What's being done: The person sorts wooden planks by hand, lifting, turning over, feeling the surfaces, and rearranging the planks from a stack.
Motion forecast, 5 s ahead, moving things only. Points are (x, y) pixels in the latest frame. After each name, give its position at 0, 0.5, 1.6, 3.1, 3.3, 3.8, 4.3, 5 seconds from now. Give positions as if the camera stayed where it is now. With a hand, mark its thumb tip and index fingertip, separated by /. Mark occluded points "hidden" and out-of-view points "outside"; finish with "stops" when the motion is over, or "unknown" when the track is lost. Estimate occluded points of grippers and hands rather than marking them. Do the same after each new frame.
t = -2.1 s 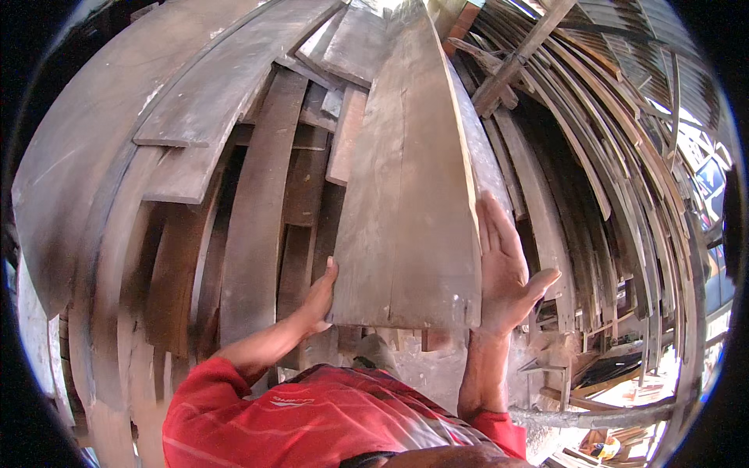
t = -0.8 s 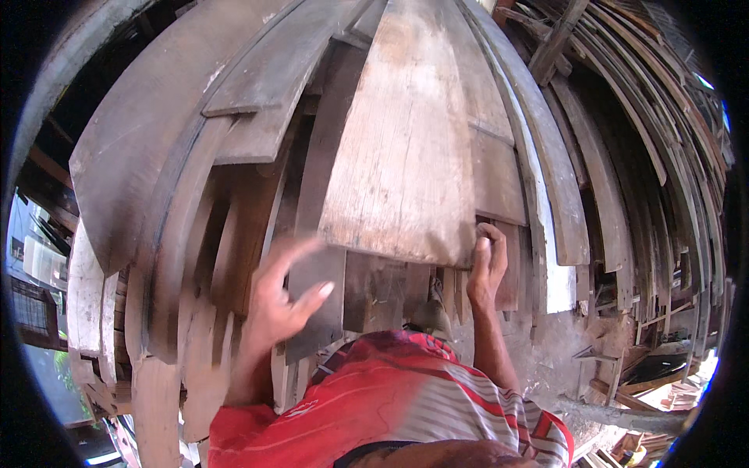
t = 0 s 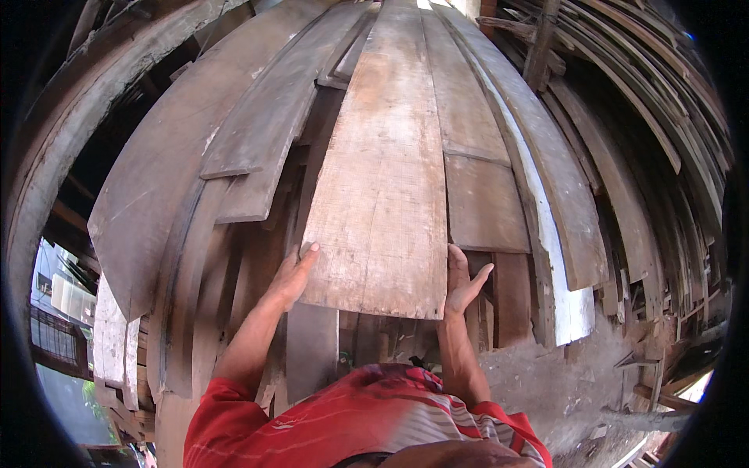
wide brown wooden plank: (384, 170) (386, 166) (382, 170) (318, 195) (336, 210) (318, 155) stops
paint-speckled plank with a rough yellowish edge: (547, 152) (547, 152) (547, 152) (547, 152) (547, 152) (547, 152) (569, 175) (552, 174)
left hand: (313, 246)/(303, 247) (311, 241)/(309, 238) (319, 254)/(311, 254) (309, 243)/(346, 239) (325, 250)/(366, 241) (423, 375)/(433, 382) (448, 331)/(452, 333) (485, 316)/(483, 321)
right hand: (492, 267)/(448, 246) (520, 243)/(467, 209) (480, 260)/(443, 243) (183, 97)/(228, 145) (151, 144)/(208, 178) (298, 286)/(313, 256) (578, 251)/(585, 253) (595, 251)/(607, 257)

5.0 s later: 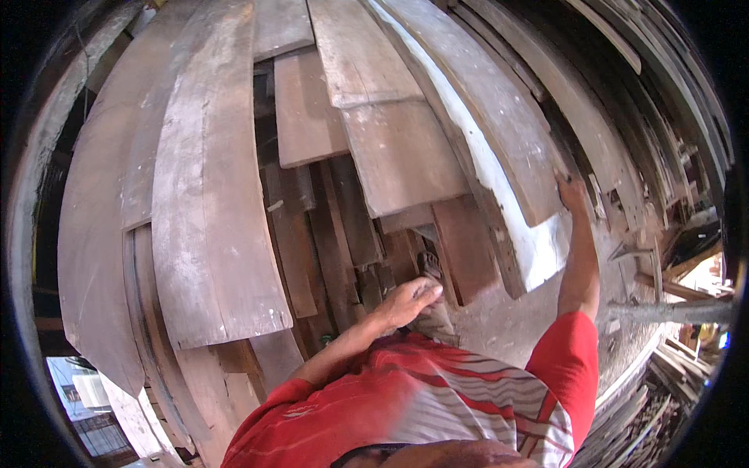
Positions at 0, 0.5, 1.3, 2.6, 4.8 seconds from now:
paint-speckled plank with a rough yellowish edge: (486, 99) (477, 138) (412, 100) (308, 133) (337, 112)
left hand: (437, 289)/(441, 290) (413, 298)/(420, 294) (435, 216)/(437, 209) (385, 271)/(393, 253) (431, 275)/(393, 223)
right hand: (556, 175)/(571, 178) (524, 187)/(548, 197) (504, 196)/(509, 207) (349, 239)/(434, 138) (613, 227)/(517, 155)

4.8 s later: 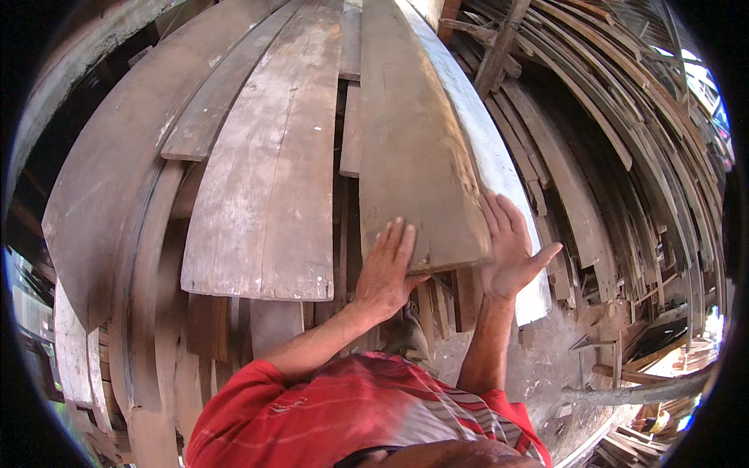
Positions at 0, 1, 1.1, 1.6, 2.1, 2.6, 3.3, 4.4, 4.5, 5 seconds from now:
paint-speckled plank with a rough yellowish edge: (412, 135) (319, 141) (321, 141) (317, 144) (328, 119) (338, 103) (251, 115) stops
white-painted plank: (486, 146) (486, 146) (486, 146) (486, 146) (486, 146) (486, 146) (486, 146) (501, 181) (505, 184) (497, 178)
left hand: (425, 277)/(411, 226) (302, 279)/(293, 229) (302, 279)/(289, 230) (304, 283)/(280, 235) (314, 225)/(298, 181) (334, 223)/(319, 174) (273, 351)/(273, 323) (500, 310)/(481, 303) (502, 316)/(478, 313) (506, 316)/(489, 301)
right hand: (563, 242)/(505, 196) (386, 269)/(400, 237) (380, 274)/(390, 234) (377, 244)/(365, 225) (373, 192)/(371, 180) (437, 175)/(391, 158) (240, 258)/(235, 213) (542, 302)/(548, 309) (547, 303)/(548, 310) (547, 293)/(545, 297)

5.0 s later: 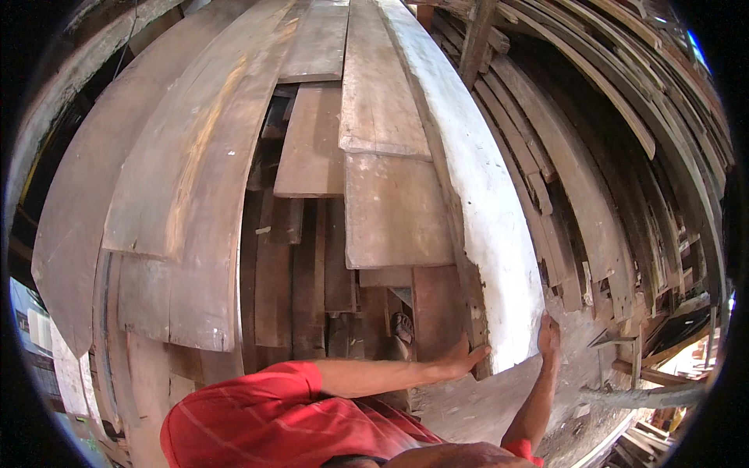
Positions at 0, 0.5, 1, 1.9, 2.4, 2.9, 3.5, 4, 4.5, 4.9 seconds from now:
white-painted plank: (474, 175) (446, 181) (353, 239) (343, 238) (348, 247) (347, 246) (344, 269) (350, 284) (349, 287) (353, 291)
left hand: (487, 348)/(470, 327) (446, 360)/(422, 373) (287, 354)/(297, 344) (281, 357)/(298, 346) (292, 377)/(302, 370) (300, 391)/(307, 369) (288, 396)/(302, 386) (286, 390)/(293, 373) (275, 385)/(278, 370) (273, 382)/(274, 367)
right hand: (545, 313)/(545, 315) (526, 324)/(527, 330) (420, 356)/(445, 352) (405, 365)/(406, 358) (465, 370)/(438, 343) (471, 380)/(458, 355) (496, 389)/(464, 378) (434, 362)/(422, 355) (409, 379)/(426, 353) (421, 387)/(451, 363)

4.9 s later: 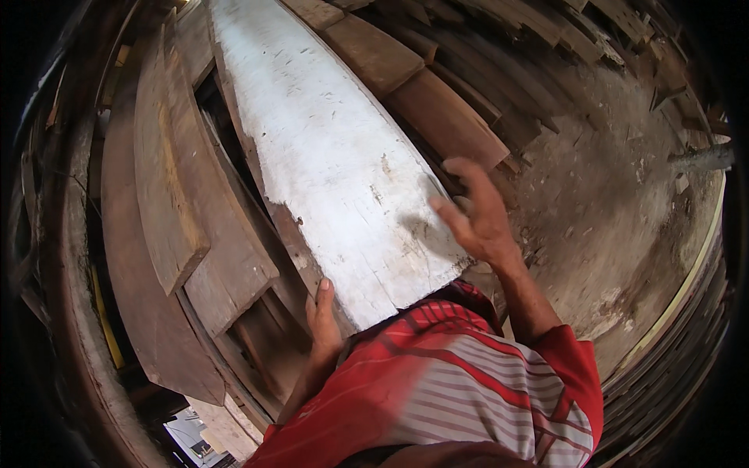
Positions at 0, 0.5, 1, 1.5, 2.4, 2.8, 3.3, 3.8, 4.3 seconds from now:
white-painted plank: (322, 158) (327, 158) (330, 156) (327, 153) (334, 149) (335, 145) (332, 141) (318, 137) (328, 136)
left hand: (325, 281)/(330, 271) (318, 284)/(330, 276) (320, 290)/(336, 281) (319, 290)/(334, 269) (320, 294)/(324, 279) (310, 285)/(325, 271) stops
right hand: (434, 202)/(454, 163) (425, 216)/(441, 181) (399, 232)/(427, 192) (415, 225)/(431, 175) (413, 196)/(424, 163) (421, 185)/(430, 155) (483, 177)/(452, 150) (448, 162)/(444, 140) (475, 153)/(445, 126)

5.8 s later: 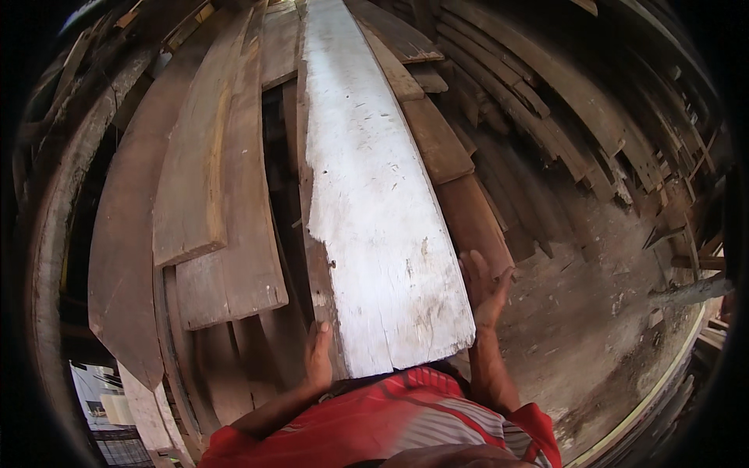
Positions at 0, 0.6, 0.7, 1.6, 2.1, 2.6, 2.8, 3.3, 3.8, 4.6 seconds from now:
white-painted plank: (372, 193) (365, 193) (364, 200) (371, 197) (356, 217) (359, 220) (354, 232) (348, 235) (384, 194) (429, 156)
left hand: (319, 325)/(332, 324) (347, 323)/(350, 314) (348, 322)/(353, 311) (347, 332)/(347, 327) (340, 334)/(356, 321) (342, 334)/(355, 317) (331, 327)/(357, 321) (339, 332)/(354, 318) (389, 324)/(386, 315) (466, 306)/(467, 312)
right hand: (511, 269)/(470, 254) (541, 260)/(491, 241) (549, 261)/(499, 243) (519, 261)/(484, 245) (542, 255)/(487, 229) (540, 266)/(495, 262) (557, 273)/(505, 259) (541, 271)/(495, 256) (510, 267)/(530, 251) (528, 276)/(539, 264)

